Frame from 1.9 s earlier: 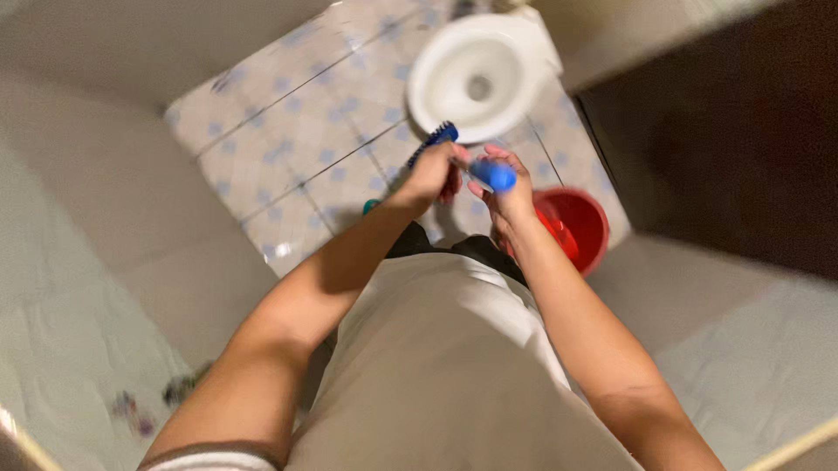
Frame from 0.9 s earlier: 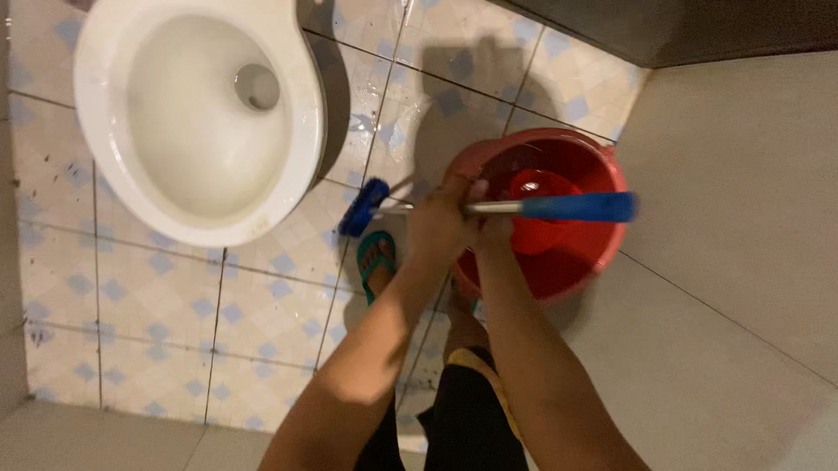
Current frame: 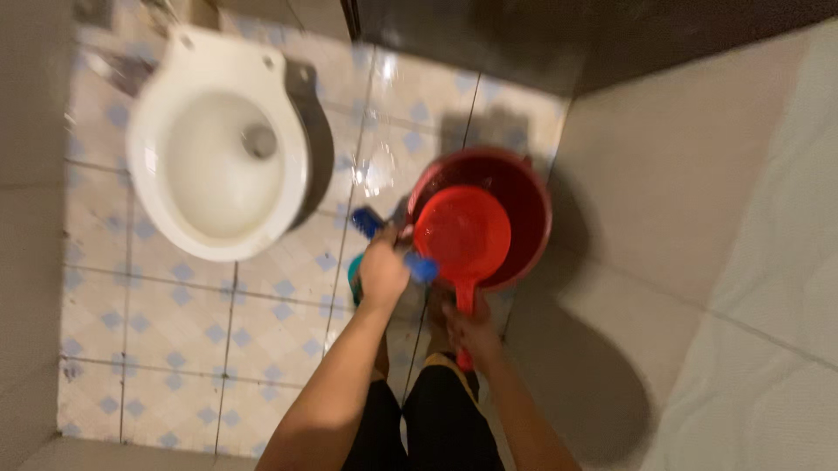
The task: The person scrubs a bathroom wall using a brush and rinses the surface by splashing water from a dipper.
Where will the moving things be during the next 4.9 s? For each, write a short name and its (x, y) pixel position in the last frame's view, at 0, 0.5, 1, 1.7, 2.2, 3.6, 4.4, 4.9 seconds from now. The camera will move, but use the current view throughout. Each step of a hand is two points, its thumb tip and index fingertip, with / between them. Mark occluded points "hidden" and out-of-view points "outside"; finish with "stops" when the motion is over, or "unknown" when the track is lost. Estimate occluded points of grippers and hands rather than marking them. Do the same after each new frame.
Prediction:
blue long-handled scrub brush: (394, 246) (115, 436) outside outside outside outside outside outside
red plastic water dipper: (463, 249) (387, 361) outside outside outside outside outside (51, 418)
left hand: (407, 243)/(400, 227) (116, 423)/(127, 409) outside outside outside outside outside (155, 461)/(160, 466)
right hand: (444, 311)/(467, 280) outside/(425, 406) outside outside outside outside outside (38, 437)/(39, 454)

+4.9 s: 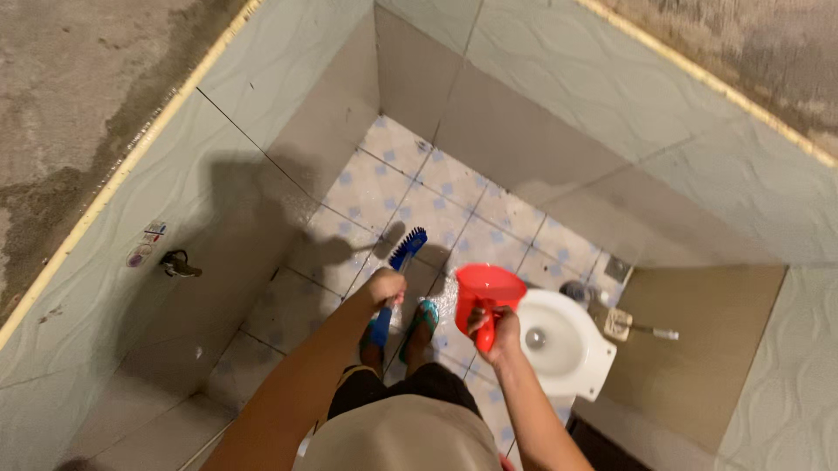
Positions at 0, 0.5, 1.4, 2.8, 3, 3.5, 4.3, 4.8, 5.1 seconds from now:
blue long-handled scrub brush: (394, 280) (434, 248) (432, 433) (496, 344) (499, 288) (461, 223) (548, 280) (564, 272) (560, 297)
red plastic water dipper: (488, 298) (517, 251) outside outside (581, 379) (575, 282) (667, 331) (695, 352) (643, 397)
left hand: (406, 283)/(405, 288) (445, 248)/(443, 257) (437, 443)/(431, 442) (488, 353)/(500, 349) (512, 296)/(504, 290) (478, 223)/(478, 225) (563, 288)/(558, 283) (572, 278)/(570, 277) (571, 308)/(565, 307)
right hand: (492, 307)/(483, 303) (513, 246)/(502, 249) outside outside (550, 384)/(541, 390) (540, 300)/(544, 312) (608, 322)/(603, 331) (638, 372)/(632, 379) (605, 385)/(600, 385)

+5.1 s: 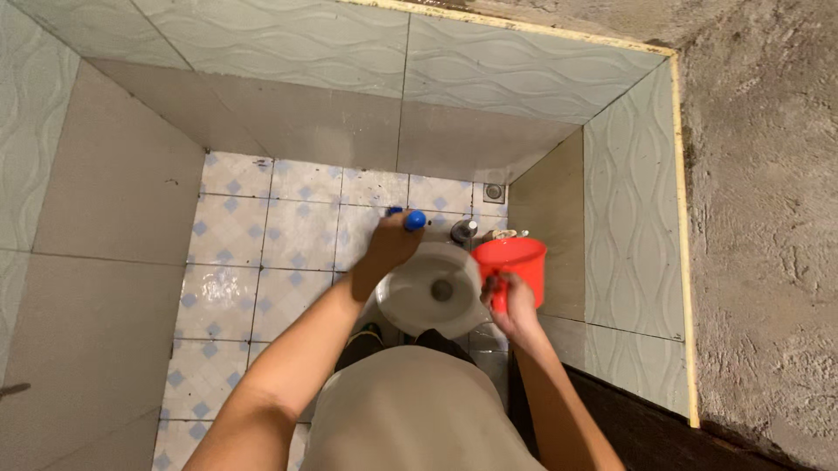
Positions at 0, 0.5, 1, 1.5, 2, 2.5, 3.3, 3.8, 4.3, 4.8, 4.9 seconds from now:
blue long-handled scrub brush: (406, 217) (437, 190) (439, 208) (463, 211) (410, 306) (384, 444) (378, 396) (154, 342) (86, 407) outside outside
red plastic water dipper: (511, 270) (549, 159) (521, 269) (583, 197) (485, 357) outside outside hidden hidden hidden hidden
left hand: (419, 222)/(417, 224) (449, 200)/(447, 199) (450, 212)/(446, 213) (475, 219)/(472, 219) (415, 318)/(417, 315) (389, 457)/(389, 454) (367, 429)/(378, 420) (146, 364)/(158, 355) (75, 429)/(84, 430) outside outside
right hand: (504, 273)/(499, 276) (532, 209)/(527, 217) (506, 271)/(500, 274) (534, 213)/(532, 222) (468, 370)/(454, 372) outside (391, 359)/(375, 356) (155, 305)/(148, 300) (67, 375)/(76, 366) outside outside

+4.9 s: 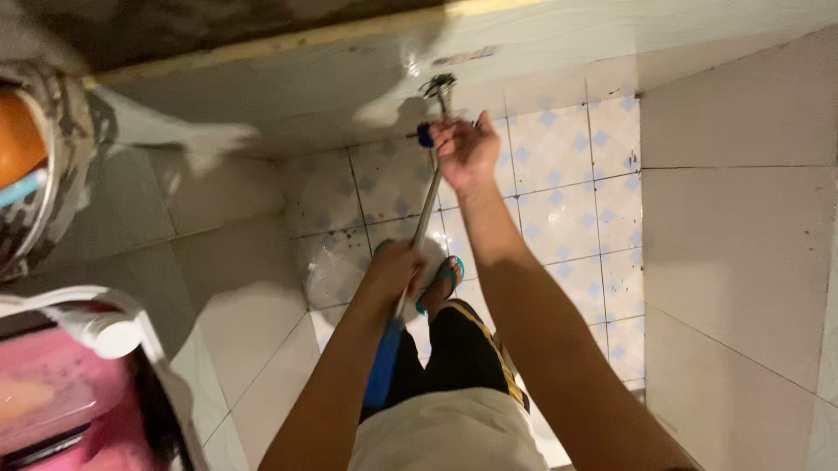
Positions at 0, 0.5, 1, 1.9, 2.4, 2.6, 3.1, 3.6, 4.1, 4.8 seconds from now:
blue long-handled scrub brush: (414, 251) (430, 230) (413, 250) (459, 229) (585, 285) (672, 258) (721, 227) (735, 196) (702, 204) (715, 161)
left hand: (419, 259)/(425, 262) (442, 235)/(442, 230) (422, 265)/(432, 245) (467, 242)/(467, 233) (584, 325)/(591, 309) (673, 302)/(680, 278) (712, 261)/(719, 229) (729, 222)/(744, 192) (716, 226)/(707, 234) (708, 186)/(729, 155)
right hand: (484, 112)/(449, 112) (524, 70)/(490, 75) (458, 212)/(446, 210) (473, 147)/(488, 127) (621, 249)/(613, 243) (730, 222)/(718, 208) (773, 202)/(763, 185) (790, 172)/(780, 157) (751, 168)/(743, 163) (790, 133)/(774, 122)

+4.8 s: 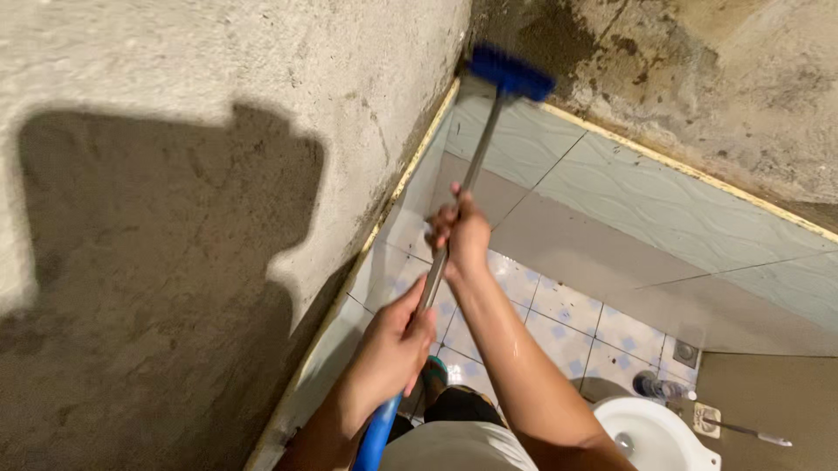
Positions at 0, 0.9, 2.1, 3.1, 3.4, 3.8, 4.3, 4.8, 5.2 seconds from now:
blue long-handled scrub brush: (440, 262) (487, 252) (507, 269) (483, 254) (462, 254) (455, 266) (517, 260) (522, 281) (525, 286)
left hand: (434, 316)/(434, 273) (497, 273)/(500, 272) (524, 294)/(528, 267) (493, 280)/(499, 259) (474, 279)/(476, 253) (467, 278)/(470, 271) (531, 279)/(541, 257) (542, 297)/(548, 286) (550, 288)/(551, 289)
right hand: (468, 194)/(456, 191) (495, 200)/(491, 199) (522, 203)/(513, 201) (495, 187)/(488, 185) (477, 188)/(466, 187) (466, 222)/(460, 221) (543, 197)/(536, 189) (530, 228)/(526, 224) (526, 243)/(522, 235)

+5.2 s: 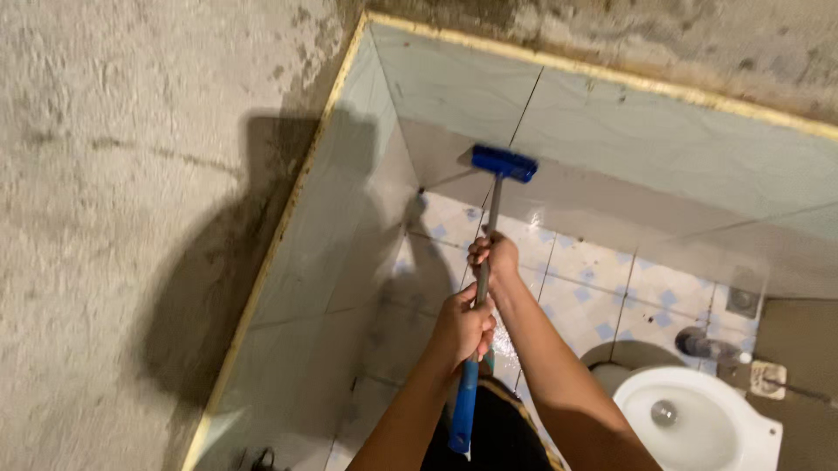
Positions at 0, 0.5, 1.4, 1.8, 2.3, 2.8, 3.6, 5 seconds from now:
blue long-handled scrub brush: (482, 290) (523, 284) (552, 288) (630, 268) (580, 263) (627, 265) (650, 275) (676, 265)
left hand: (492, 300)/(494, 300) (549, 314)/(553, 308) (584, 298)/(586, 299) (686, 304)/(691, 299) (612, 279)/(612, 277) (668, 285)/(674, 278) (689, 290)/(688, 284) (724, 282)/(723, 273)
right hand: (491, 233)/(484, 225) (544, 181)/(538, 183) (544, 223)/(549, 226) (633, 161)/(627, 162) (564, 217)/(574, 222) (604, 201)/(611, 207) (626, 231)/(637, 235) (634, 217)/(647, 222)

